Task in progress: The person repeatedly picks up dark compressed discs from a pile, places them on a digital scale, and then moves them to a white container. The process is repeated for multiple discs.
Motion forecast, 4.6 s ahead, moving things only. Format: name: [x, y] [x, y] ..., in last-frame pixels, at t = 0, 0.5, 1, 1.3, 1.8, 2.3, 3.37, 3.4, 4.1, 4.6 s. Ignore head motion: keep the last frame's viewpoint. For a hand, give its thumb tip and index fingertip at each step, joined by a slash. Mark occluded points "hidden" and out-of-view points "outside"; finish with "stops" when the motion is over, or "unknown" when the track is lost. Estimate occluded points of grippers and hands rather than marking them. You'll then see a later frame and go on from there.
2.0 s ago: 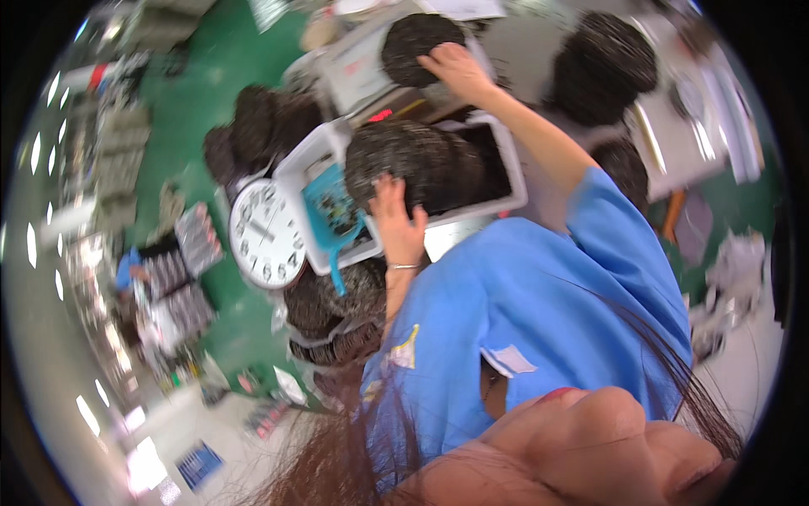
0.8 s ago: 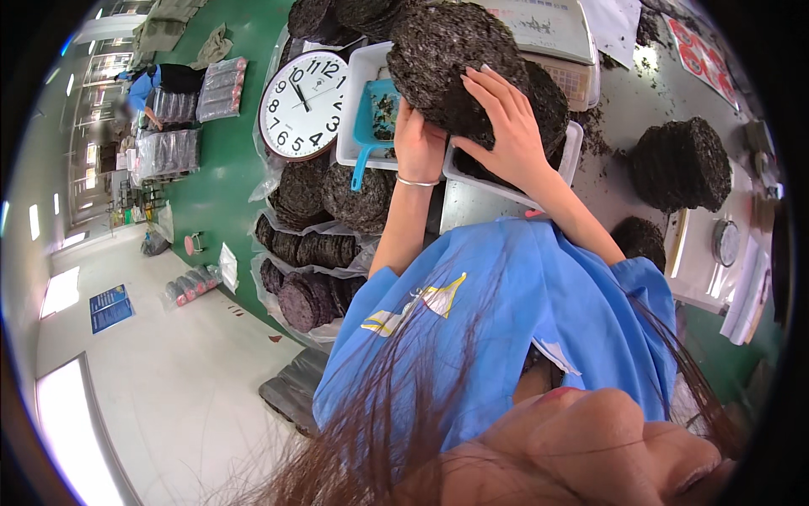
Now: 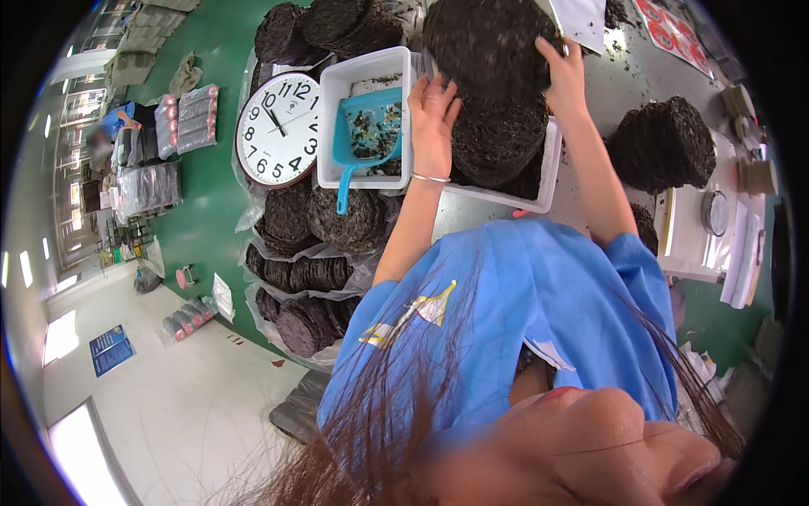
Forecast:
dark round seaweed disc: [490, 44] [532, 21] [532, 21] [534, 17] [629, 89] [634, 238] stops
dark round seaweed disc: hidden [485, 114] [485, 114] [485, 114] [485, 114] [485, 114] [479, 97] [480, 97] [479, 70] [523, 23]
dark round seaweed disc: hidden hidden hidden hidden hidden hidden hidden hidden [397, 87] [503, 104]
left hand: [449, 98]/[440, 78] [511, 165]/[506, 128] [504, 161]/[486, 120] [506, 162]/[490, 122] [501, 163]/[492, 121] [499, 162]/[496, 124] [506, 152]/[479, 111] [506, 150]/[477, 108] [378, 108]/[389, 89] [514, 166]/[496, 118]
right hand: [539, 39]/[553, 31] [544, 112]/[551, 98] [523, 125]/[534, 104] [539, 53]/[545, 26] [625, 141]/[631, 103] [616, 255]/[634, 242] [508, 123]/[519, 94] [509, 117]/[518, 92] [546, 77]/[540, 71] [555, 30]/[573, 33]

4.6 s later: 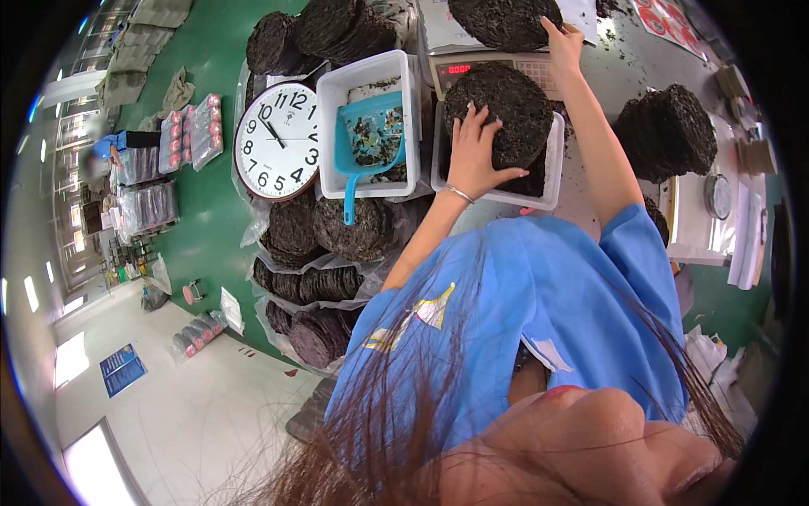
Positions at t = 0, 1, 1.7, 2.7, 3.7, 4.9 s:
dark round seaweed disc: [503, 18] [505, 19] outside [383, 89] [482, 51] [494, 17]
dark round seaweed disc: [497, 108] [461, 123] [461, 123] [461, 123] hidden [474, 105]
left hand: [513, 166]/[490, 120] [471, 199]/[460, 163] [493, 174]/[479, 140] [378, 126]/[387, 122] [421, 85]/[438, 67] [437, 134]/[431, 115]
right hand: [536, 21]/[553, 21] [505, 137]/[512, 107] outside [491, 160]/[482, 128] [567, 35]/[558, 30] [511, 119]/[522, 93]

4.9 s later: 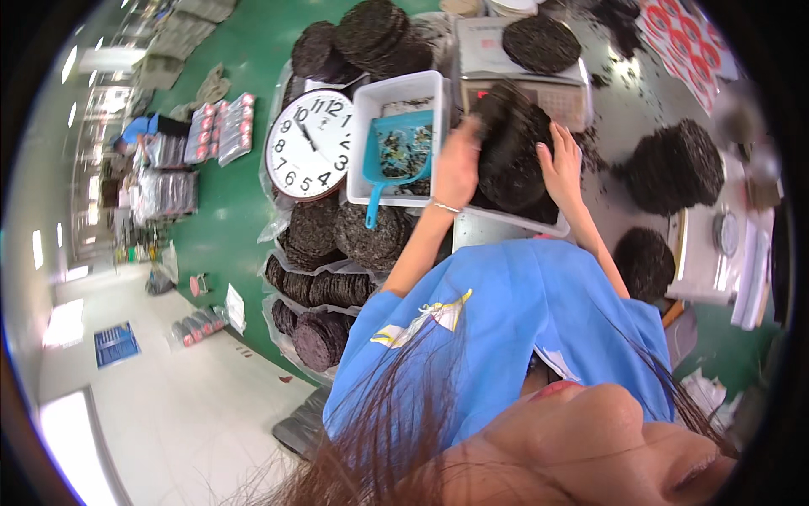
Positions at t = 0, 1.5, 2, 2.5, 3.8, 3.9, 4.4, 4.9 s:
dark round seaweed disc: [541, 44] [541, 44] [541, 44] [541, 44] [541, 44] [541, 44] [552, 56] [634, 71]
dark round seaweed disc: [508, 126] [509, 117] [585, 96] [633, 119] [402, 93] [430, 93] [458, 69] [503, 46]
dark round seaweed disc: hidden hidden hidden [509, 162] [512, 149] [524, 105] [518, 148] [518, 148]
left hand: [472, 148]/[468, 130] [496, 136]/[488, 119] [450, 140]/[437, 129] [552, 85]/[545, 48] [379, 121]/[394, 113] [401, 119]/[417, 109] [422, 96]/[427, 85] [475, 49]/[457, 60]
right hand: [540, 146]/[553, 124] [542, 132]/[536, 129] [642, 124]/[632, 112] [670, 157]/[665, 143] [554, 154]/[552, 141] [572, 126]/[566, 117] [563, 89]/[562, 64] [652, 125]/[656, 102]

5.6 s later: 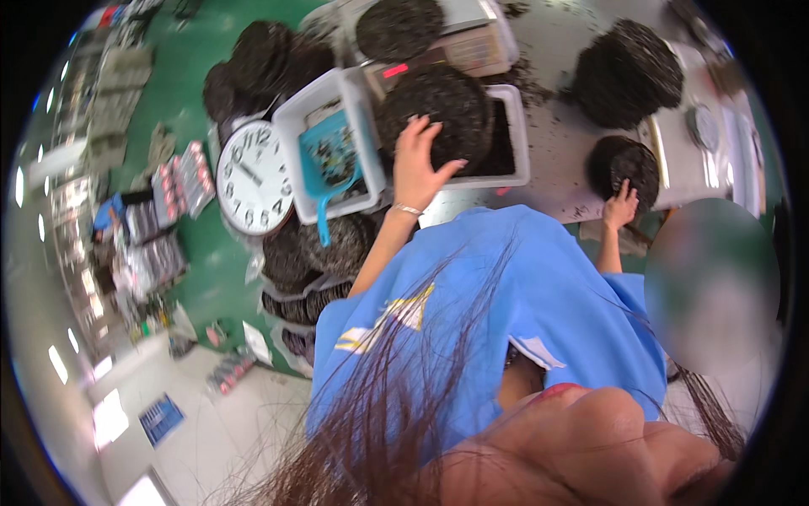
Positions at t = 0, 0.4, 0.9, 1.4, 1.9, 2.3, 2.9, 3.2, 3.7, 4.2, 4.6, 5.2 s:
dark round seaweed disc: [626, 175] [606, 153] [606, 153] hidden hidden hidden hidden hidden hidden hidden hidden hidden
dark round seaweed disc: [399, 25] [399, 25] [422, 12] [646, 176] [621, 176] stops
dark round seaweed disc: [436, 116] [436, 116] [436, 116] [428, 113] [366, 115] [445, 30] [422, 11] stops
dark round seaweed disc: hidden hidden hidden hidden hidden [374, 107] [437, 113] [439, 113] [429, 110] [376, 109] [365, 118] [370, 104]
left hand: [458, 162]/[438, 128] [458, 165]/[450, 138] [448, 160]/[446, 135] [401, 139]/[402, 122] [336, 149]/[335, 131] [346, 145]/[348, 127] [450, 136]/[419, 110] [465, 151]/[453, 124] [469, 157]/[435, 112] [351, 145]/[362, 123] [384, 152]/[365, 132] [377, 145]/[369, 123]
right hand: [615, 197]/[626, 179] [550, 107]/[545, 85] [483, 46]/[463, 31] [615, 196]/[623, 186] [425, 171]/[419, 122] [485, 54]/[482, 43] [455, 1]/outside [483, 58]/[491, 44] [463, 107]/[467, 80] [409, 163]/[393, 125] [394, 155]/[388, 138] [395, 147]/[391, 123]

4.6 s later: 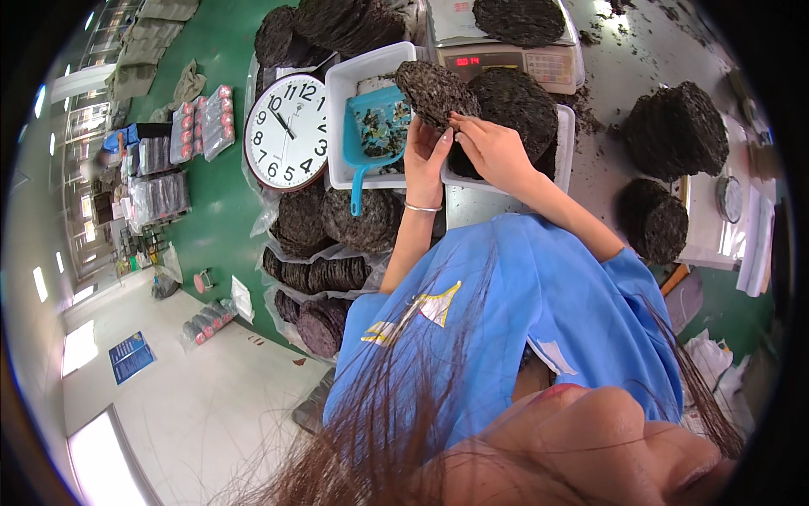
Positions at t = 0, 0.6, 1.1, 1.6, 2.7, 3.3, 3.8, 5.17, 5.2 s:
dark round seaweed disc: [518, 18] [518, 18] [518, 18] hidden [716, 206] [670, 223] [670, 223] hidden hidden
dark round seaweed disc: [437, 95] [447, 82] [456, 66] [485, 49] [484, 15] [484, 15] [502, 17] [666, 226] [666, 226]
dark round seaweed disc: hidden hidden hidden hidden [506, 117] [506, 117] [506, 117] [404, 80] [399, 81]
left hand: [452, 134]/[434, 108] [447, 124]/[441, 101] [461, 127]/[453, 91] [395, 112]/[404, 90] [495, 95]/[459, 66] [513, 161]/[514, 136] [498, 154]/[513, 136] [378, 108]/[383, 95] [369, 111]/[374, 97]
right hand: [460, 140]/[457, 122] [465, 132]/[467, 108] [480, 107]/[484, 83] [546, 58]/[547, 44] [682, 223]/[705, 214] [616, 133]/[623, 115] [534, 41]/[512, 17] [516, 158]/[510, 128] [517, 158]/[510, 128]

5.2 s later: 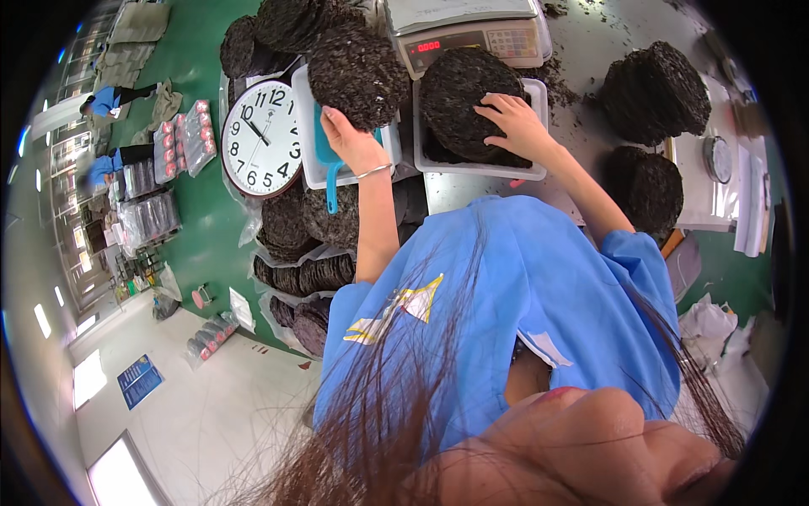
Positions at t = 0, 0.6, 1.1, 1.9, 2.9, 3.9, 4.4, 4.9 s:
dark round seaweed disc: [359, 76] [362, 77] [462, 42] outside [398, 68] [435, 0] stops
dark round seaweed disc: [470, 99] [470, 98] [457, 102] [457, 102] [448, 35] [543, 23] [418, 86] [325, 169]
left hand: [330, 110]/[335, 94] [328, 113]/[339, 98] [394, 70]/[409, 54] [486, 132]/[485, 113] [370, 95]/[380, 83] [460, 22]/[412, 25] [459, 89]/[447, 69] [390, 118]/[393, 110]
right hand: [489, 137]/[478, 108] [494, 124]/[487, 112] [532, 34]/[526, 34] [527, 81]/[529, 72] [534, 46]/[522, 42] [588, 77]/[591, 77] [474, 72]/[475, 62] [408, 97]/[410, 96]

